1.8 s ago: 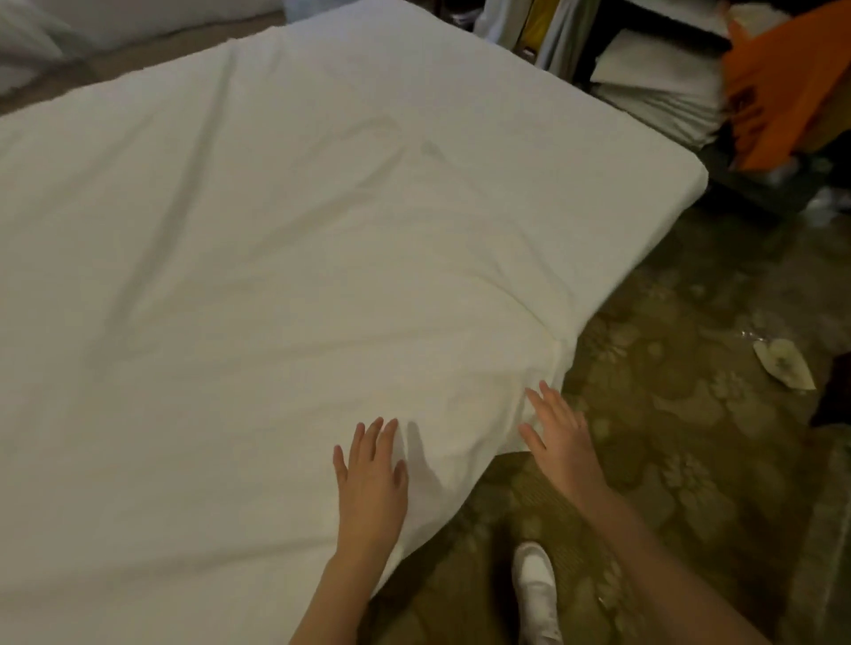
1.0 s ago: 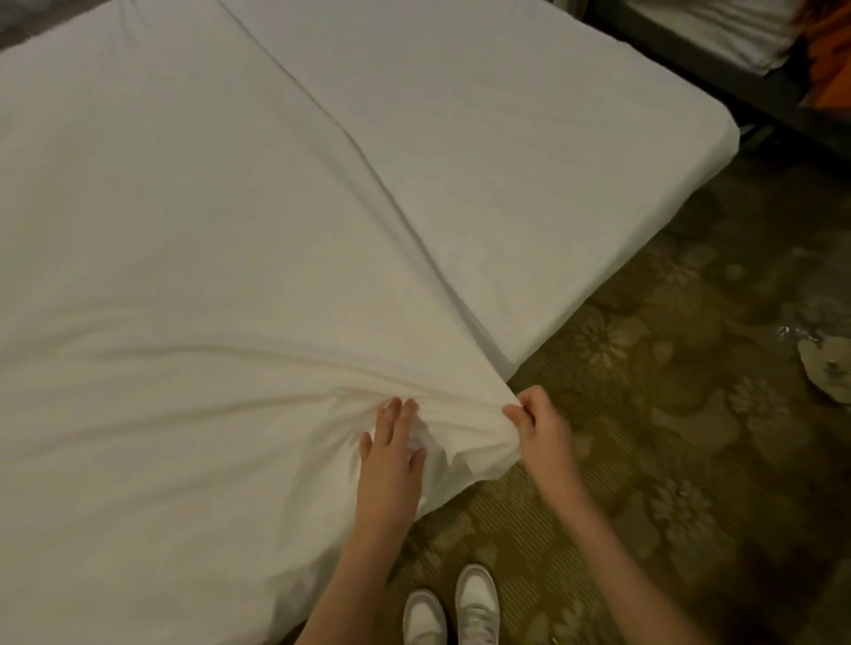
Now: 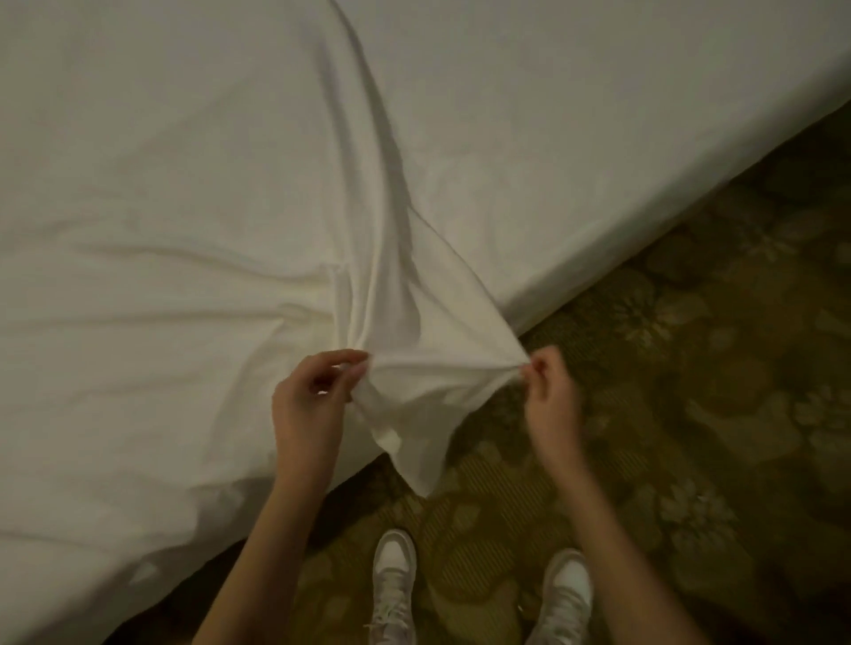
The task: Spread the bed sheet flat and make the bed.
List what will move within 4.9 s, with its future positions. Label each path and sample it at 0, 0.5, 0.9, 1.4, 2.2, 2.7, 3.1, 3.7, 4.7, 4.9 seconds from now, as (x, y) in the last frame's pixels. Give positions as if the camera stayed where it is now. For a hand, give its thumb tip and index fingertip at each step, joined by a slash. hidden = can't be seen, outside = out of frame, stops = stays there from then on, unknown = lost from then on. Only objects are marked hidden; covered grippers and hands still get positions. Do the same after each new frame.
white flat bed sheet: (173, 266) (237, 308) (268, 300) (319, 349) (295, 406) (257, 447) (210, 561) outside outside outside
left hand: (358, 362)/(363, 351) (598, 368)/(587, 299) (630, 347)/(622, 345) (694, 412)/(685, 394) (817, 617)/(797, 598) outside/(834, 578) outside outside outside/(205, 597) (112, 503)/(134, 479)
right hand: (524, 362)/(520, 368) (606, 386)/(613, 397) (658, 382)/(654, 412) (697, 458)/(695, 477) (844, 524)/(839, 508) outside outside outside unknown

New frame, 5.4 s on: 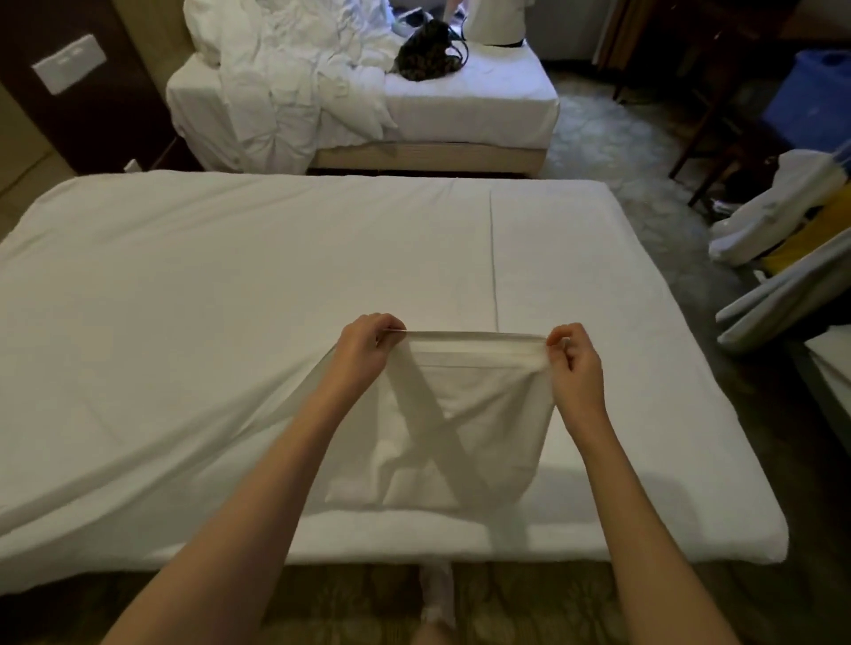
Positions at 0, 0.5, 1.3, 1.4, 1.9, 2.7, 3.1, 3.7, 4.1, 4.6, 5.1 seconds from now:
white flat bed sheet: (239, 332) (340, 246) (256, 341) (256, 341) (256, 341) (141, 371) (132, 376) (135, 384) (102, 339) (59, 236) (77, 249)
left hand: (394, 334)/(399, 334) (436, 238)/(438, 236) (231, 371)/(239, 354) (195, 403)/(205, 383) (121, 482)/(95, 456) (117, 482)/(104, 475) (112, 467)/(97, 463) (114, 482)/(93, 489) (47, 474)/(7, 467) outside outside
right hand: (554, 350)/(543, 347) (504, 259)/(507, 245) (285, 355)/(298, 332) (246, 382)/(257, 359) (147, 437)/(139, 419) (161, 442)/(155, 441) (150, 445)/(142, 445) (151, 454)/(137, 448) (108, 393)/(91, 391) (81, 257)/(69, 249) (79, 281)/(74, 256)

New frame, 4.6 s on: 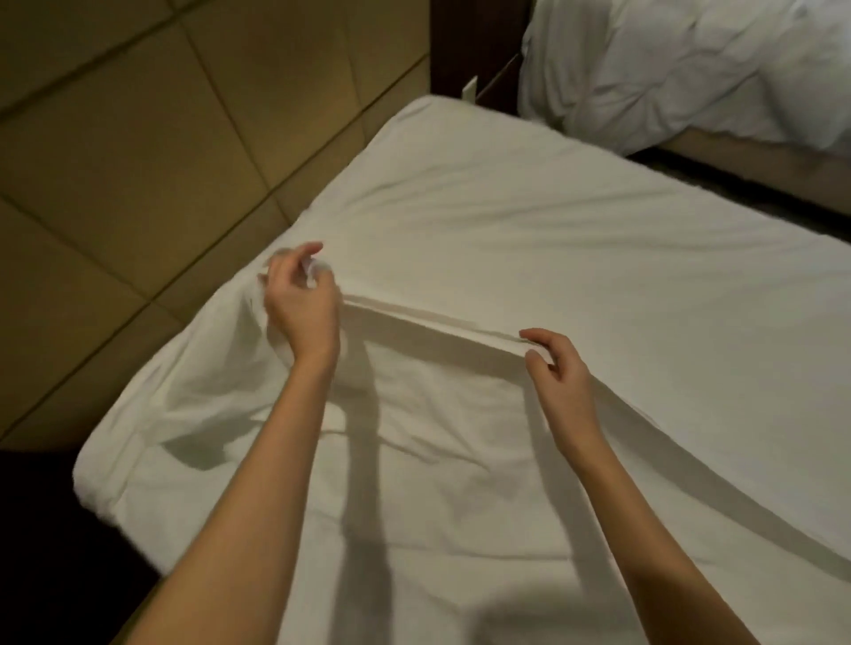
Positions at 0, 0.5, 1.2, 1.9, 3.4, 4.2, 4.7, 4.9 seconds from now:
white flat bed sheet: (519, 306) (470, 270) (413, 269) (809, 360) stops
left hand: (318, 277)/(324, 250) (333, 278)/(350, 248) (306, 290)/(308, 281) (320, 297)/(307, 269) unknown
right hand: (530, 354)/(520, 334) (455, 321)/(465, 280) (368, 293)/(365, 285) (414, 309)/(431, 268) unknown

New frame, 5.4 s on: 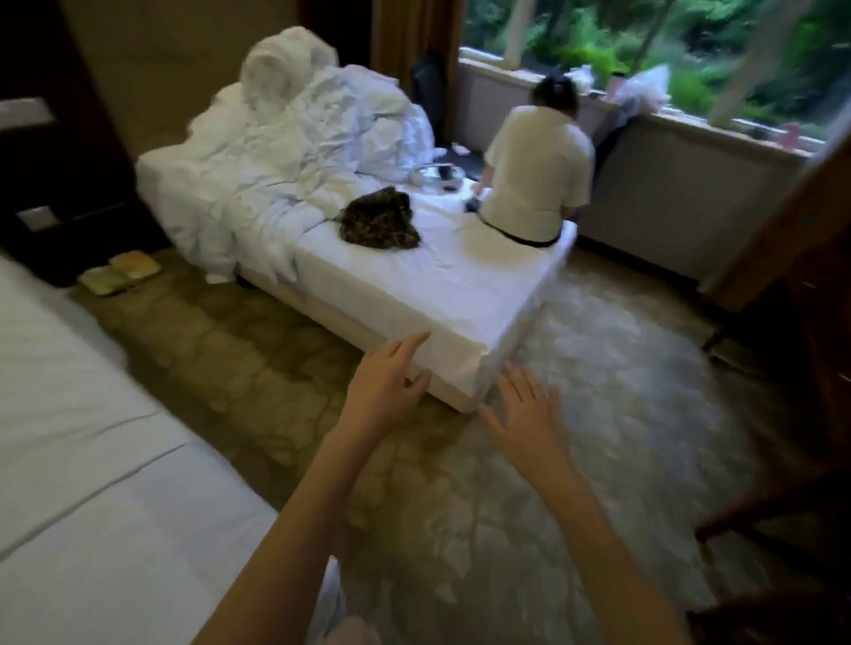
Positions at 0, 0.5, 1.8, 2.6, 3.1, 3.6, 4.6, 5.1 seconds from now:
white flat bed sheet: (60, 412) (60, 412) (60, 412) outside outside outside (112, 344) (159, 340)
left hand: (428, 370)/(424, 328) (118, 310)/(93, 297) outside outside (119, 455)/(110, 466) (147, 442)/(135, 449) (189, 400)/(188, 401) (244, 370)/(242, 370)
right hand: (476, 399)/(493, 366) (127, 256)/(118, 234) outside outside (90, 407)/(70, 421) (106, 403)/(87, 418) (147, 362)/(133, 375) (206, 339)/(198, 349)

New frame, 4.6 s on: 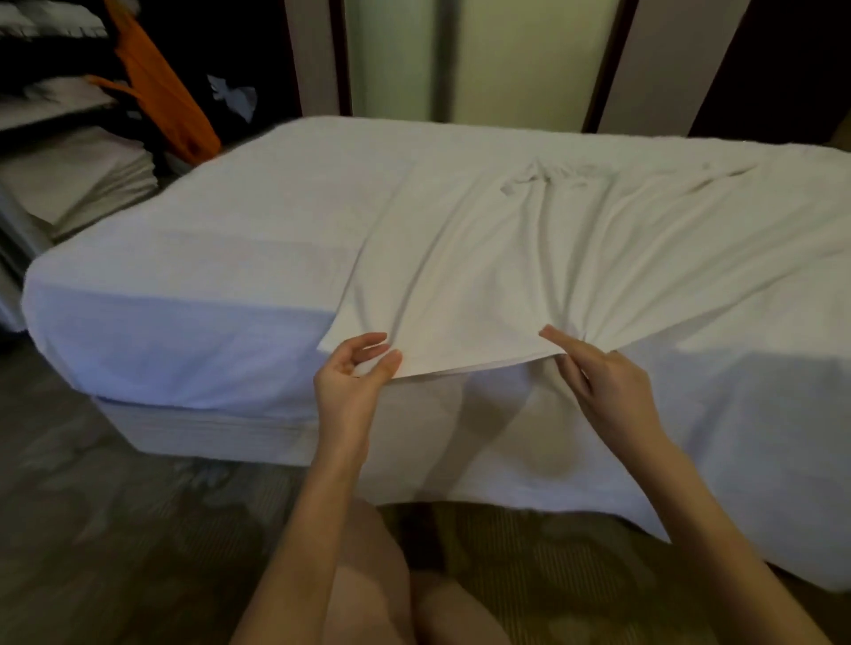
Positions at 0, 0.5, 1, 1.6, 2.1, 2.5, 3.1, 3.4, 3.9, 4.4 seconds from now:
white flat bed sheet: (612, 279) (601, 376) (587, 364) (578, 340) (558, 340) (545, 346) (512, 331) (517, 329) (517, 348) (547, 316)
left hand: (396, 353)/(383, 335) (382, 531)/(366, 502) (407, 588)/(403, 531) (381, 395)/(360, 380) (358, 380)/(368, 398) (363, 453)/(372, 469) (362, 437)/(368, 433) (369, 478)/(380, 475) (311, 474)/(321, 487) (359, 355)/(348, 349)
right hand: (561, 359)/(543, 333) (602, 555)/(570, 504) (549, 590)/(530, 540) (490, 431)/(478, 391) (466, 392)/(469, 343) (457, 421)/(457, 382) (456, 426)/(446, 387) (460, 426)/(449, 390) (441, 459)/(434, 422) (450, 345)/(443, 315)

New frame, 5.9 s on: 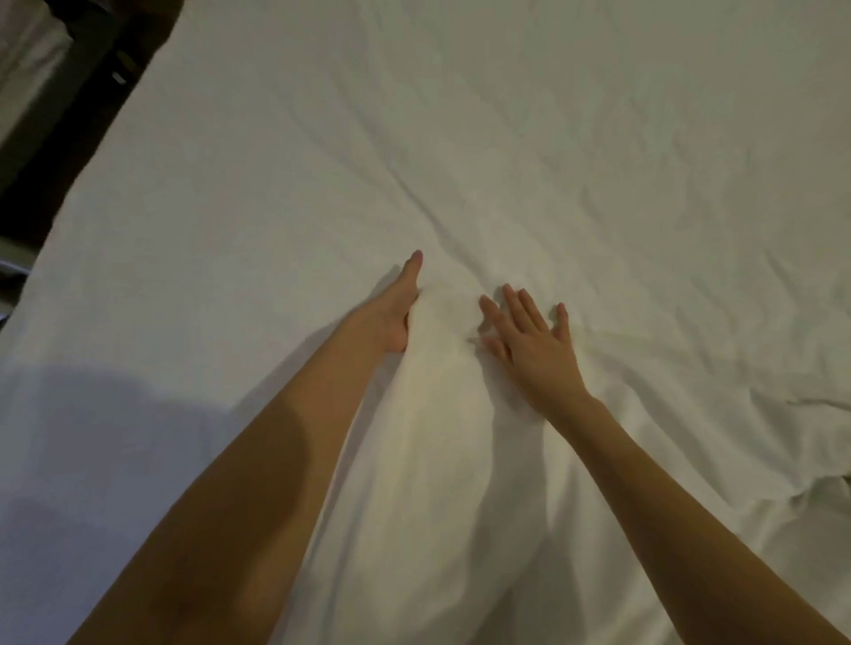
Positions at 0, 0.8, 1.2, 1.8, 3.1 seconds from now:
white flat bed sheet: (612, 492) (540, 381) (495, 347) (419, 231) (467, 495)
left hand: (424, 255)/(460, 302) (405, 115)/(385, 125) (386, 162)/(381, 195) (297, 78)/(307, 88) (228, 548)/(236, 540)
right hand: (486, 329)/(486, 295) (470, 151)/(504, 148) (464, 202)/(481, 231) (375, 84)/(395, 103) (339, 558)/(345, 501)

